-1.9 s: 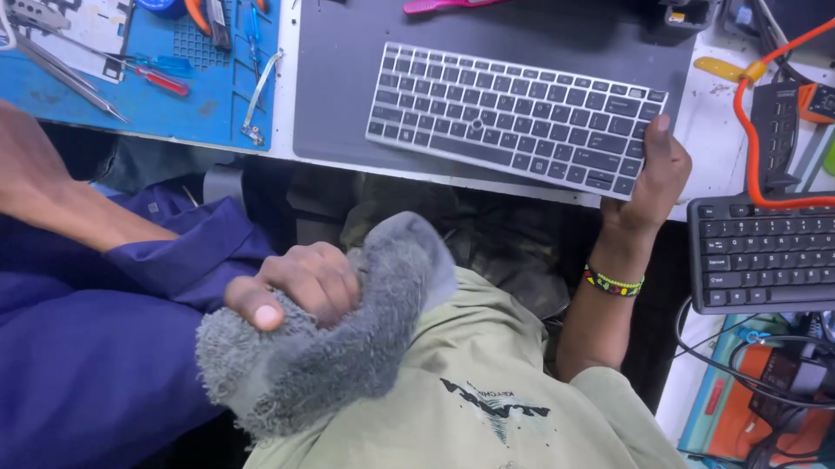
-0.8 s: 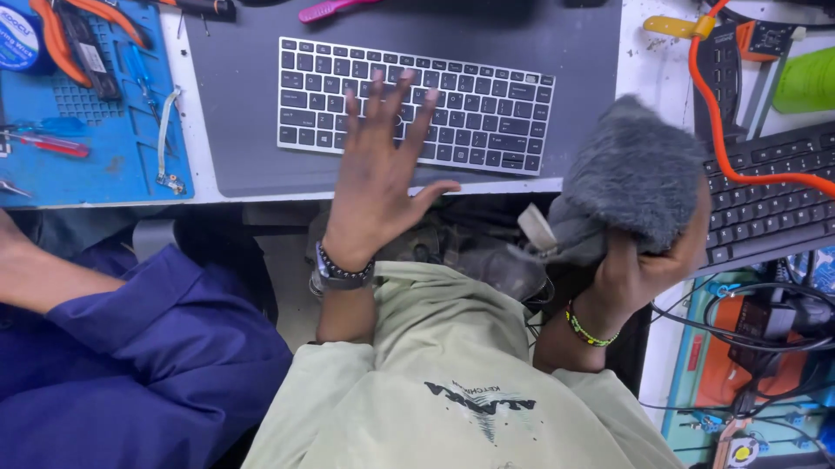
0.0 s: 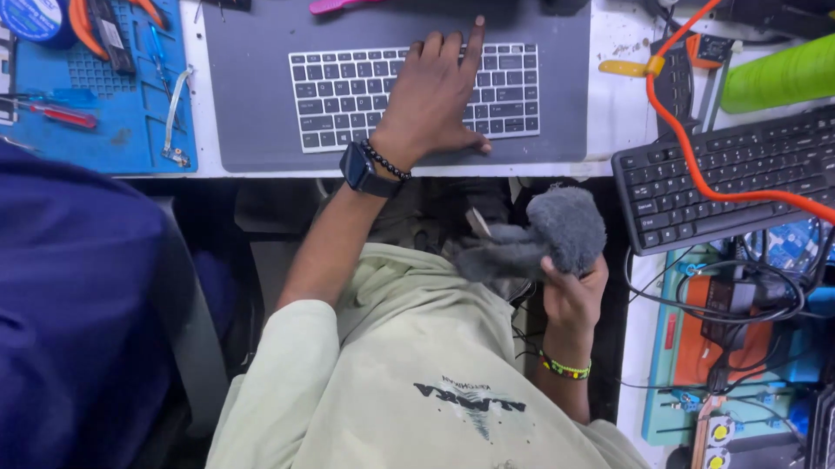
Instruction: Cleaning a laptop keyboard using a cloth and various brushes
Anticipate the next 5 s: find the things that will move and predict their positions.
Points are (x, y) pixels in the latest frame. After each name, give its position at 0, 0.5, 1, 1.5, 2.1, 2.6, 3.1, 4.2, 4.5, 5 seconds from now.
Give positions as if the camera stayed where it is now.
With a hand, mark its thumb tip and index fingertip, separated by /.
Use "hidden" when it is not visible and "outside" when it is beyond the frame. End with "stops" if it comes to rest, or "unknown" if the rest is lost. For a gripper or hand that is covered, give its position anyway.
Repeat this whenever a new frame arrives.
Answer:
silver laptop keyboard with black keys: (415, 96) (425, 98) (435, 99) (423, 78) (423, 87) (426, 99) (419, 100) (392, 96) (387, 99) (406, 88)
grey fluffy cloth: (555, 234) (621, 93) (552, 67) (573, 76) (580, 73) stops
pink toothbrush: (342, 3) hidden hidden hidden hidden hidden hidden (351, 2) (340, 10) (284, 108)
right hand: (547, 260)/(569, 227) (604, 119)/(657, 105) (538, 86)/(571, 55) (597, 91)/(594, 60) (551, 77)/(563, 59) (505, 72)/(555, 42) (523, 74)/(546, 35) (390, 5)/outside (401, 3)/(388, 2) (390, 114)/(392, 97)

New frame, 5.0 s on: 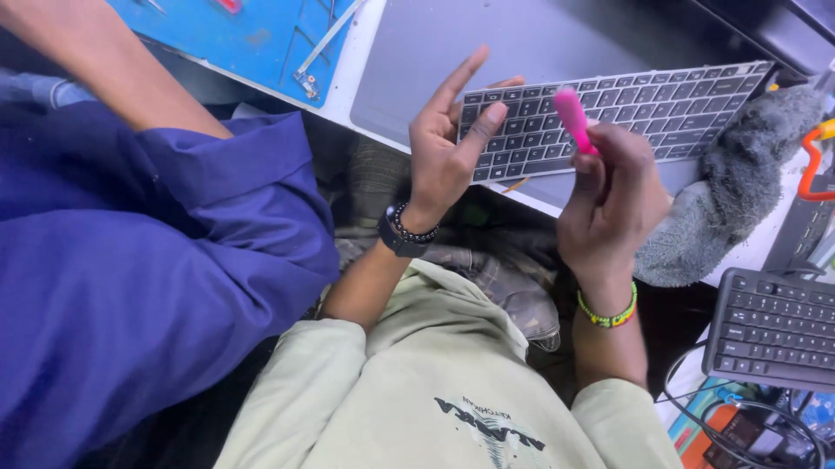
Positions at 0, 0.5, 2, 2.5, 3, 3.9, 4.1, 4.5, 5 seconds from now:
silver laptop keyboard with black keys: (603, 125) (609, 129) (539, 168) (549, 171) (580, 169) (575, 165) stops
pink toothbrush: (584, 138) (603, 137) (583, 97) stops
paintbrush with black and orange handle: hidden hidden hidden hidden hidden (806, 212) (743, 229) outside outside
left hand: (500, 110)/(479, 50) (467, 119)/(495, 98) (428, 120)/(447, 95) (449, 139)/(467, 102) (451, 122)/(479, 124) (444, 133)/(449, 94) (437, 147)/(443, 107) (440, 149)/(440, 107) (436, 169)/(429, 123)
right hand: (592, 153)/(599, 135) (602, 155)/(603, 140) (510, 37)/outside unknown

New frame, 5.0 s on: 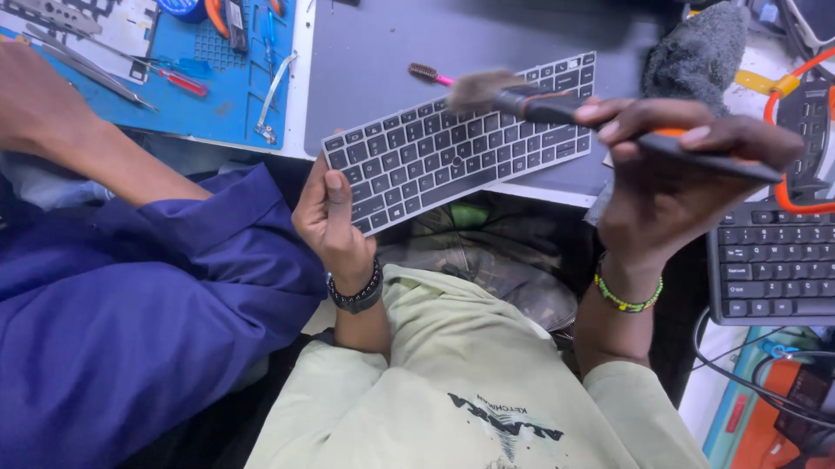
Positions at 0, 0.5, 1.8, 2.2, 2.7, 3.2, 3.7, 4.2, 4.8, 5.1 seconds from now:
silver laptop keyboard with black keys: (462, 143) (457, 144) (467, 136) (466, 133) (454, 139) (443, 137) (451, 134) (452, 131) (437, 137) (445, 140)
paintbrush with black and orange handle: (607, 124) (704, 136) (496, 174) (563, 197) (568, 164) (466, 207) (428, 236) (517, 181) (656, 105) (651, 115)
left hand: (334, 175)/(332, 142) (326, 167)/(322, 132) (311, 182)/(331, 137) (322, 175)/(335, 133) (320, 173)/(322, 136) (288, 198)/(308, 145) (301, 203)/(323, 145) (324, 174)/(315, 144) (316, 171)/(312, 142) (311, 181)/(310, 149)
right hand: (625, 139)/(696, 152) (700, 156)/(750, 184) (526, 175)/(599, 193) (606, 216)/(674, 245) (576, 192)/(634, 216) (556, 274)/(545, 257) (475, 299)/(481, 298) (593, 231)/(588, 220) (687, 117)/(740, 135) (653, 122)/(692, 138)

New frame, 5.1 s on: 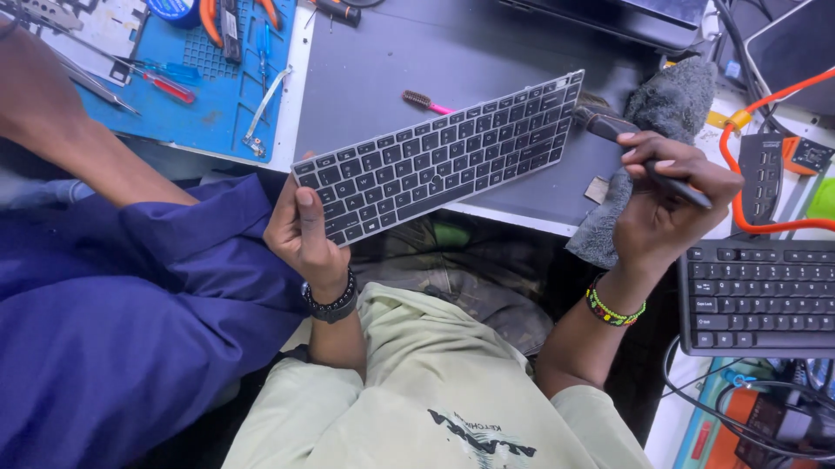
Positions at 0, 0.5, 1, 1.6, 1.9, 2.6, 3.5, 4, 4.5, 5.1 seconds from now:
paintbrush with black and orange handle: (639, 147) (611, 184) (485, 233) (383, 295) (463, 242) (629, 155) (548, 219) (475, 261) (439, 283) (591, 201)
left hand: (304, 191)/(303, 158) (299, 192)/(296, 157) (303, 182)/(307, 151) (264, 211)/(301, 142) (312, 181)/(309, 147) (313, 182)/(302, 154) (313, 183)/(313, 157) (313, 183)/(315, 148) (289, 219)/(314, 153) (329, 184)/(316, 156)
right hand: (641, 154)/(677, 171) (615, 211)/(643, 225) (484, 288)/(486, 295) (427, 364)/(435, 373) (531, 300)/(531, 288) (656, 165)/(687, 186) (542, 254)/(550, 269) (500, 334)/(496, 336) (526, 324)/(517, 325) (618, 224)/(660, 235)

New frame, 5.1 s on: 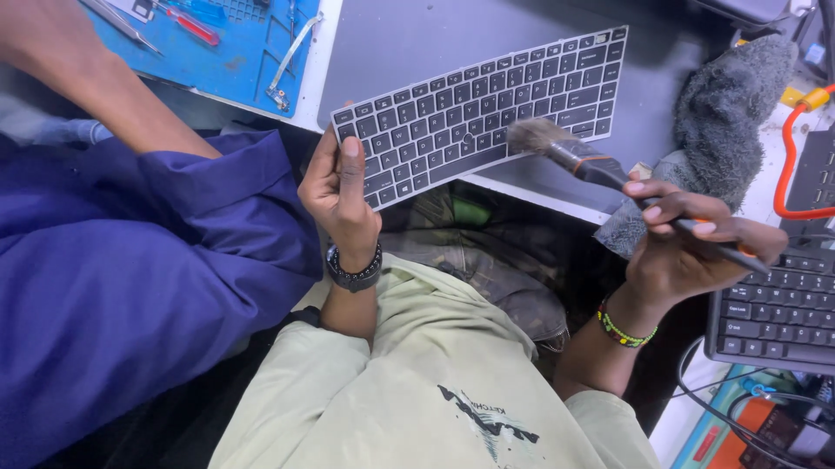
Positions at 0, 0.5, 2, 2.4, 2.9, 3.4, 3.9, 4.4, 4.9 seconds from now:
silver laptop keyboard with black keys: (480, 119) (475, 118) (482, 110) (465, 104) (468, 109) (481, 178) (468, 169) (528, 96) (510, 90)
pink toothbrush: hidden hidden hidden hidden hidden (507, 115) (497, 113) (515, 178) (536, 178)
paintbrush with black and orange handle: (633, 186) (682, 181) (550, 222) (673, 197) (706, 114) (672, 100) stops
left hand: (350, 143)/(338, 111) (343, 140)/(330, 105) (342, 137)/(329, 103) (331, 120)/(314, 92) (341, 102)/(324, 72) (386, 119)/(389, 90) (394, 120)/(401, 89) (394, 105)/(377, 70) (394, 100)/(391, 57)
right hand: (658, 214)/(705, 230) (721, 212)/(734, 233) (584, 269)/(612, 270) (698, 221)/(732, 252) (698, 142)/(719, 158) (642, 155)/(648, 147) (531, 109)/(527, 105) (540, 206)/(535, 175) (542, 192)/(545, 173)

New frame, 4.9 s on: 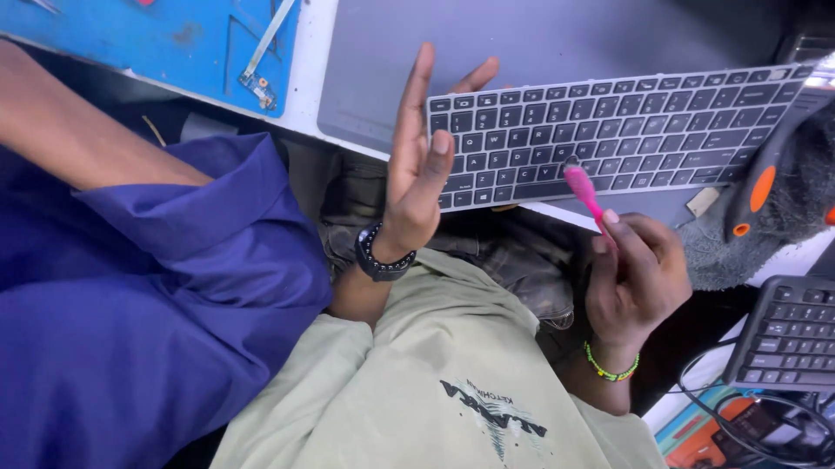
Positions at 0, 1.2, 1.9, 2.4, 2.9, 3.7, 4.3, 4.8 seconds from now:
silver laptop keyboard with black keys: (607, 137) (599, 161) (608, 164) (611, 159) (605, 160) (613, 158) (615, 154) (607, 159)
pink toothbrush: (604, 228) (649, 123) (570, 135) (569, 127) (556, 126) (676, 112) (670, 111) (637, 100)
left hand: (443, 138)/(430, 49) (433, 137)/(477, 82) (432, 137)/(471, 66) (489, 153)/(443, 52) (490, 154)/(436, 56) (485, 144)/(449, 61) (488, 142)/(448, 57) (483, 148)/(446, 58)
right hand: (605, 237)/(612, 216) (642, 100)/(617, 116) (549, 111)/(546, 126) (560, 105)/(549, 120) (545, 105)/(523, 116) (669, 97)/(644, 113) (649, 87)/(638, 105) (609, 75)/(600, 96)

